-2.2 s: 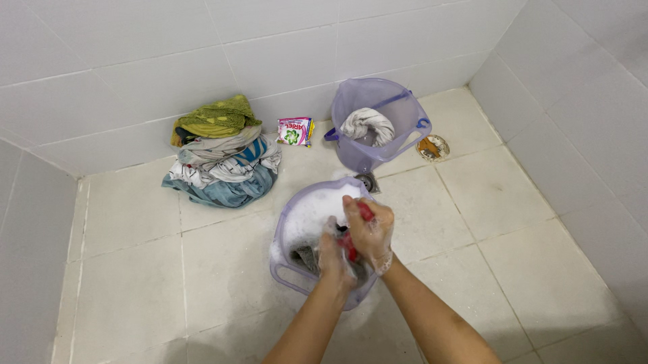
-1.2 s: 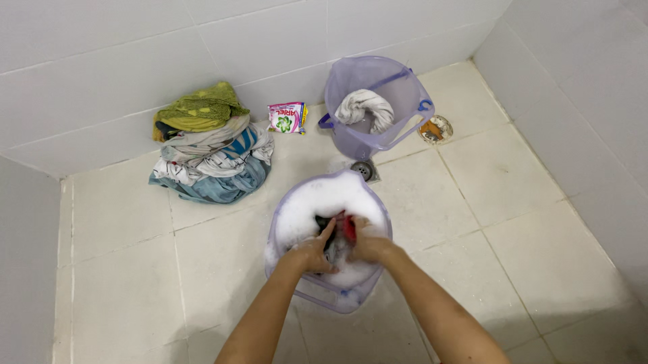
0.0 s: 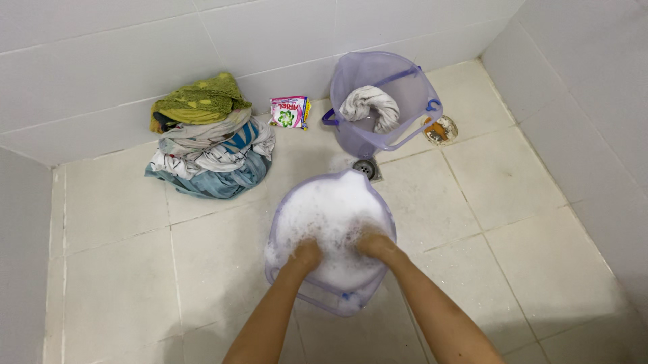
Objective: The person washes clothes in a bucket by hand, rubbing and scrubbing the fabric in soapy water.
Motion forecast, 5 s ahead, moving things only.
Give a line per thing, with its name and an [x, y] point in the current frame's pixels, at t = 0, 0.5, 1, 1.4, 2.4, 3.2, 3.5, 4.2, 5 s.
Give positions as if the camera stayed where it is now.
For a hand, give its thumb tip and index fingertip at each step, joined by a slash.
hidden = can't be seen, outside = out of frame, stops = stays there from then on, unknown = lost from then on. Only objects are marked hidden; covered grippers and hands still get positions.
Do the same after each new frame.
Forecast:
red and grey garment: hidden [334, 231] [359, 217] [358, 223] [346, 239] [351, 238] [324, 227] [317, 226] [324, 238]
left hand: [320, 260]/[315, 245] [304, 195]/[304, 186] [299, 201]/[333, 190] [329, 200]/[342, 194] [280, 205]/[287, 212] [358, 219]/[343, 221] [327, 179]/[328, 204] [227, 192]/[238, 180] [321, 210]/[341, 220]
right hand: [349, 254]/[350, 231] [378, 261]/[371, 243] [371, 210]/[372, 181] [338, 239]/[344, 224] [416, 237]/[405, 218] [359, 226]/[358, 196] [333, 247]/[340, 210] [390, 214]/[384, 190] [322, 253]/[330, 249]

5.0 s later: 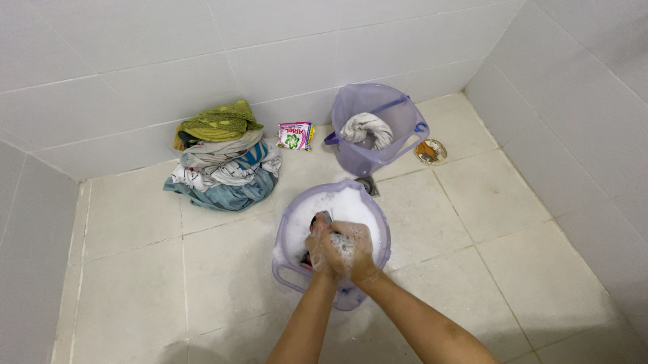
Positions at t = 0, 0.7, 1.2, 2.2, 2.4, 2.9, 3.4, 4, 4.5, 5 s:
red and grey garment: [322, 235] [339, 230] [354, 236] [314, 216] [305, 213] [309, 208] [330, 234] [333, 240] [329, 231] [342, 242]
left hand: [319, 214]/[337, 225] [326, 210]/[314, 200] [368, 200]/[371, 190] [298, 171]/[309, 183] [263, 158]/[280, 168] [215, 167]/[238, 163] [301, 211]/[324, 212] [324, 220]/[338, 222] [298, 209]/[275, 192] [328, 267]/[319, 230]
right hand: [321, 239]/[327, 238] [368, 202]/[366, 202] [365, 199]/[361, 200] [338, 274]/[342, 236] [343, 265]/[344, 234] [378, 215]/[374, 197] [327, 228]/[328, 217] [333, 211]/[335, 218] [377, 224]/[374, 208] [352, 258]/[340, 242]

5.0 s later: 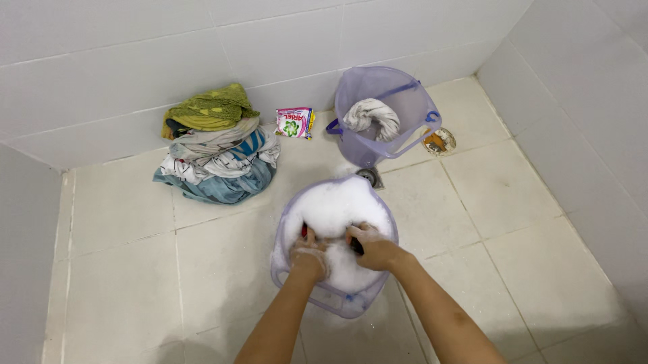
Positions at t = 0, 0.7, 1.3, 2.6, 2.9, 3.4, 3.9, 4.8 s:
red and grey garment: [349, 243] hidden hidden [351, 254] [346, 232] [350, 224] [342, 242] [340, 237]
left hand: [335, 269]/[324, 228] [326, 273]/[318, 255] [332, 251]/[326, 244] [369, 223]/[365, 218] [343, 197]/[349, 196] [280, 201]/[304, 196] [330, 226]/[349, 223] [291, 217]/[300, 221]
right hand: [360, 260]/[348, 243] [357, 275]/[357, 267] [369, 243]/[364, 234] [354, 246]/[363, 208] [361, 276]/[366, 249] [426, 208]/[400, 174] [325, 236]/[332, 241] [380, 227]/[386, 205]

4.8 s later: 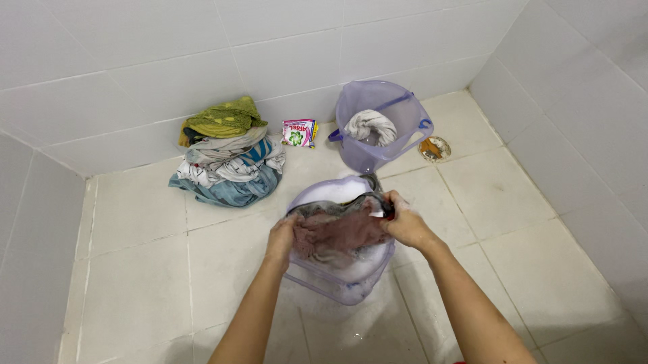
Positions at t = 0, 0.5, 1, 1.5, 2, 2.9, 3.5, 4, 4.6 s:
red and grey garment: [339, 231] [355, 227] [355, 230] [328, 217] [329, 239] [332, 229] [338, 247] [344, 246] [351, 244]
left hand: [295, 214]/[303, 219] [370, 245]/[355, 200] [365, 228]/[362, 233] [287, 190]/[302, 176] [315, 231]/[333, 227] [292, 213]/[297, 223] [336, 272]/[330, 234] [333, 280]/[327, 254] [331, 260]/[324, 242]
right hand: [376, 219]/[380, 200] [362, 211]/[357, 210] [360, 261]/[356, 239] [386, 221]/[377, 198] [314, 262]/[319, 242] [371, 192]/[384, 199] [343, 265]/[339, 234] [343, 280]/[339, 256] [355, 254]/[353, 233]

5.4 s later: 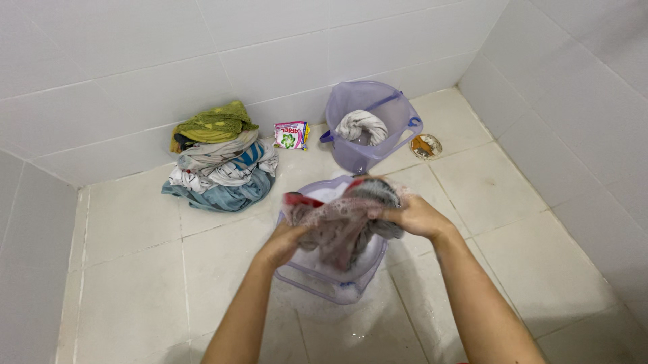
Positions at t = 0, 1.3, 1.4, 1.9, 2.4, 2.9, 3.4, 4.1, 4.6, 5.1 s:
red and grey garment: [342, 220] [355, 218] [357, 222] [353, 228] [330, 219] [329, 210] [331, 210] [340, 220] [346, 226] [346, 232]
left hand: [316, 226]/[318, 215] [340, 216]/[316, 206] [358, 233]/[327, 186] [358, 231]/[349, 196] [337, 190]/[336, 190] [270, 176]/[282, 179] [312, 201]/[336, 204] [305, 187]/[311, 194] [350, 188]/[340, 189] [359, 214]/[350, 219]
right hand: [369, 219]/[364, 195] [363, 201]/[374, 192] [352, 216]/[365, 193] [342, 219]/[357, 199] [342, 261]/[339, 230] [362, 202]/[359, 186] [323, 226]/[331, 229] [369, 191]/[375, 199] [364, 199]/[363, 196] [357, 214]/[358, 206]

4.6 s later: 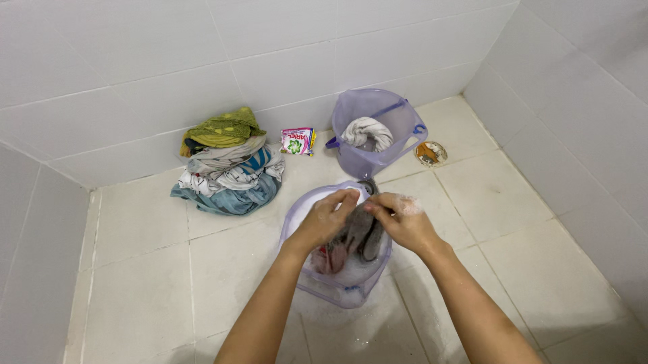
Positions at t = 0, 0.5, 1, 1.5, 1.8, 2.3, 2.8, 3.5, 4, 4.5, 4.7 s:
red and grey garment: [352, 235] [352, 241] [344, 235] [332, 228] [338, 215] [341, 238] [356, 239] [359, 233] [340, 219] [348, 218] [352, 224]
left hand: [357, 197]/[347, 197] [365, 223]/[356, 228] [350, 204]/[354, 207] [296, 185]/[305, 187] [267, 196]/[287, 192] [325, 202]/[350, 199] [333, 207]/[344, 215] [343, 192]/[361, 198] [327, 180]/[336, 189] [307, 186]/[331, 193] [319, 206]/[339, 209]
right hand: [370, 207]/[369, 205] [363, 223]/[364, 215] [358, 271]/[363, 246] [373, 249]/[377, 228] [402, 199]/[400, 184] [328, 245]/[339, 213] [353, 199]/[360, 205] [366, 198]/[367, 208] [363, 213]/[360, 194] [382, 197]/[375, 182] [352, 207]/[353, 197]

